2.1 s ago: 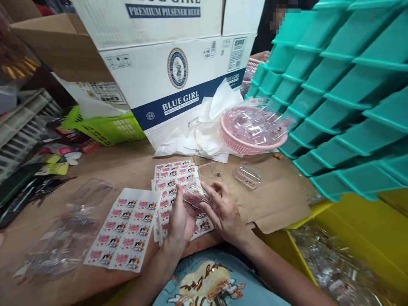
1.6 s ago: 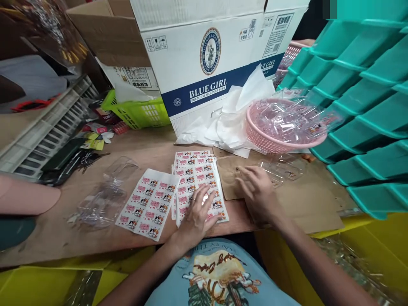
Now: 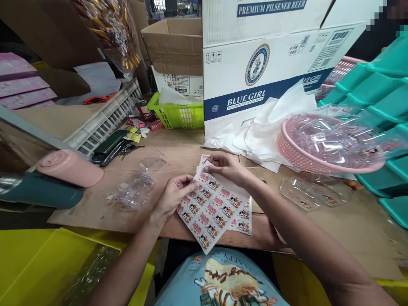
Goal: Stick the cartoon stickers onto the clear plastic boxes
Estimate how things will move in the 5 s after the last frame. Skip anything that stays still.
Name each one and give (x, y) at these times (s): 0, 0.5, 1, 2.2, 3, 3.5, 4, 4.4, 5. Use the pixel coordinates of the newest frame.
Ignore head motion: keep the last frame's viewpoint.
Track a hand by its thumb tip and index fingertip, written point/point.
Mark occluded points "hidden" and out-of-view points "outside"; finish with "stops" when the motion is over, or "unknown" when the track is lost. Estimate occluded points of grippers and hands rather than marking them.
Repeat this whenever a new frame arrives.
clear plastic box: (154, 162) (154, 162) (154, 162) (167, 160) (239, 181) (249, 177) (255, 173) (260, 174) (252, 169)
partly used cartoon sticker sheet: (209, 208) (230, 203) (231, 198) (187, 169) (187, 168) (178, 166) (173, 165) (179, 158) (221, 187)
cartoon sticker: hidden hidden (247, 169) (238, 143) (261, 141) (274, 142) (285, 145) (291, 148) (278, 150)
left hand: (200, 184)/(199, 183) (227, 178)/(228, 179) (222, 179)/(220, 177) (174, 157)/(177, 158) (203, 189)/(200, 173) (177, 164)/(170, 159) (174, 166)/(166, 160) (183, 160)/(176, 156) (225, 185)/(222, 165)
right hand: (204, 167)/(204, 171) (229, 179)/(227, 180) (252, 160)/(251, 167) (227, 185)/(239, 151) (235, 201)/(260, 151) (243, 195)/(271, 151) (249, 189)/(276, 152) (250, 188)/(281, 153) (258, 182)/(270, 154)

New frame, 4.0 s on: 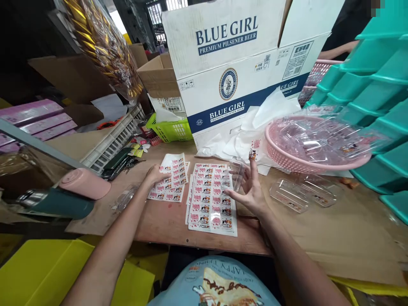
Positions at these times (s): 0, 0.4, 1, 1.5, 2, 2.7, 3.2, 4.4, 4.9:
clear plastic box: (237, 177) (243, 178) (234, 173) (234, 172) (215, 193) (206, 186) (207, 185) (208, 187) (210, 187)
partly used cartoon sticker sheet: (171, 176) (174, 169) (213, 193) (216, 198) (214, 194) stops
cartoon sticker: (254, 150) (260, 151) (250, 154) (249, 154) (216, 163) (213, 185) (213, 186) (213, 187) (216, 189)
left hand: (170, 176)/(164, 171) (175, 170)/(170, 167) (214, 191)/(210, 172) (205, 176)/(201, 166) (210, 180)/(217, 187) (210, 191)/(210, 184) (212, 192)/(212, 186) (210, 191)/(209, 187) (211, 188)/(211, 188)
right hand: (226, 191)/(251, 156) (227, 191)/(255, 157) (231, 185)/(249, 158) (233, 182)/(248, 157) (221, 213)/(220, 169) (227, 218)/(221, 193) (226, 217)/(220, 193) (225, 210)/(220, 194) (217, 205)/(219, 195)

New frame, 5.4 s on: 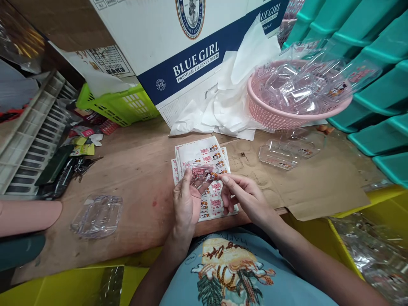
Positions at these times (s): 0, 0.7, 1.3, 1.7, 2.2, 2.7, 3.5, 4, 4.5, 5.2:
clear plastic box: (202, 179) (206, 178) (210, 177) (207, 179) (203, 179) (203, 177) (208, 176) (207, 174) (211, 178) (218, 183)
cartoon sticker: (209, 175) (210, 174) (213, 171) (215, 177) (212, 174) (212, 173) (212, 173) (209, 174) (211, 175) (243, 177)
left hand: (190, 169)/(199, 169) (193, 168)/(203, 169) (201, 169)/(207, 166) (197, 168)/(210, 166) (196, 169)/(206, 168) (195, 169)/(207, 166) (195, 169)/(204, 167) (205, 174)/(206, 170) (209, 175)/(211, 173) (207, 177)/(208, 174)
right hand: (222, 177)/(223, 195) (218, 175)/(221, 182) (226, 185)/(218, 183) (228, 177)/(227, 183) (222, 176)/(223, 180) (221, 174)/(222, 179) (222, 173)/(220, 177) (219, 175)/(218, 179) (223, 175)/(224, 180) (214, 196)/(209, 173)

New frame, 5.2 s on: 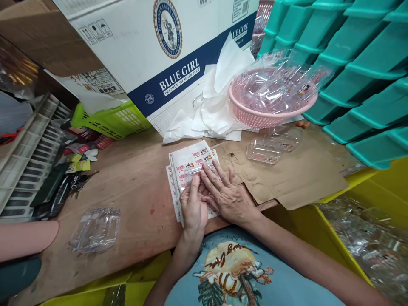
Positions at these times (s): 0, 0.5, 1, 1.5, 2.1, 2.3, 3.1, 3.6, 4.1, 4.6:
clear plastic box: (204, 181) (259, 171) (243, 170) stops
clear plastic box: (96, 229) (96, 229) (96, 229) (96, 229) (96, 229) (96, 229) (96, 229) (96, 229) (110, 214) (178, 184)
partly used cartoon sticker sheet: (194, 178) (194, 178) (194, 178) (197, 182) (193, 181) (192, 183) (185, 181) (161, 188) stops
cartoon sticker: (230, 176) (252, 175) stops
cartoon sticker: hidden hidden hidden hidden hidden hidden (192, 144) (185, 158) (176, 141) (177, 139)
left hand: (197, 179)/(198, 176) (231, 189)/(224, 173) (159, 206)/(154, 192) (183, 173)/(176, 159) (176, 171)/(162, 151) (175, 165)/(177, 162) (176, 160)/(180, 157) (186, 174)/(189, 157) (106, 223)/(86, 207) (150, 180)/(149, 174)
right hand: (206, 196)/(199, 175) (262, 179)/(261, 158) (214, 189)/(205, 178) (242, 176)/(229, 169) (193, 158)/(187, 149) (189, 155)/(183, 141) (197, 139)/(197, 142) (191, 149)/(193, 151) (182, 180)/(184, 141) (185, 170)/(178, 143)

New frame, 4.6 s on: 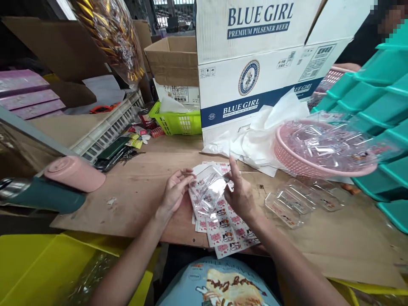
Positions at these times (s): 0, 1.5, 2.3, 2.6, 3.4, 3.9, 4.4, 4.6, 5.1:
clear plastic box: (210, 190) (221, 187) (224, 190) (224, 190) (225, 191) (225, 192) (259, 202) (402, 230) (363, 233)
clear plastic box: (205, 197) (197, 157) stops
partly used cartoon sticker sheet: (203, 189) (203, 189) (203, 189) (203, 189) (203, 189) (203, 189) (203, 189) (203, 189) (192, 188)
cartoon sticker: (230, 153) (256, 173) (235, 186) (230, 188) (229, 189) (228, 192) (257, 207) (389, 230) (350, 228)
left hand: (193, 176)/(191, 171) (222, 187)/(224, 180) (229, 194)/(230, 187) (228, 193)/(230, 187) (228, 194)/(228, 189) (225, 189)/(224, 189) (256, 208)/(254, 204) (244, 197)/(242, 184) (198, 187)/(190, 169)
right hand: (225, 179)/(233, 157) (268, 212)/(264, 178) (264, 219)/(243, 191) (258, 218)/(239, 192) (253, 214)/(237, 193) (235, 215)/(239, 191) (265, 214)/(276, 182) (370, 226)/outside (253, 199)/(251, 181)

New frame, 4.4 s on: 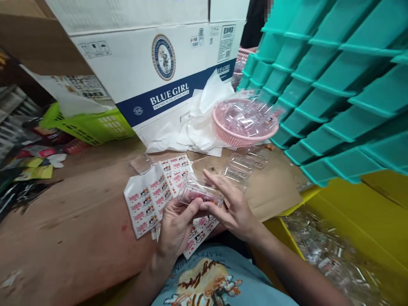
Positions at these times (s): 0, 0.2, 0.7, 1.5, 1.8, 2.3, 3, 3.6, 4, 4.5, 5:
clear plastic box: (201, 194) (291, 171) (278, 179) stops
clear plastic box: (141, 163) (141, 163) (141, 163) (141, 163) (141, 163) (141, 163) (141, 163) (141, 163) (141, 163) (139, 164) (169, 170)
partly used cartoon sticker sheet: (147, 200) (147, 200) (142, 202) (169, 200) (172, 204) (179, 203) (184, 201) (182, 210) (173, 208) stops
cartoon sticker: (201, 199) (286, 174) (272, 179) stops
cartoon sticker: hidden hidden hidden hidden hidden (172, 178) (177, 178) (178, 178) (180, 177) (178, 144) (184, 142)
left hand: (197, 202)/(197, 197) (187, 194)/(183, 181) (150, 197)/(134, 181) (163, 190)/(166, 180) (166, 187)/(166, 186) (165, 193)/(165, 189) (173, 194)/(175, 189) (149, 177)/(178, 177) (180, 208)/(188, 186) (146, 166)/(131, 147) (165, 179)/(162, 166)
right hand: (207, 203)/(208, 169) (278, 176)/(300, 155) (198, 191)/(195, 172) (177, 176)/(172, 163) (174, 175)/(171, 171) (178, 175)/(178, 181) (176, 185)/(176, 191) (185, 192)/(179, 178) (184, 189)/(174, 193) (182, 184)/(190, 145) (168, 179)/(183, 142)

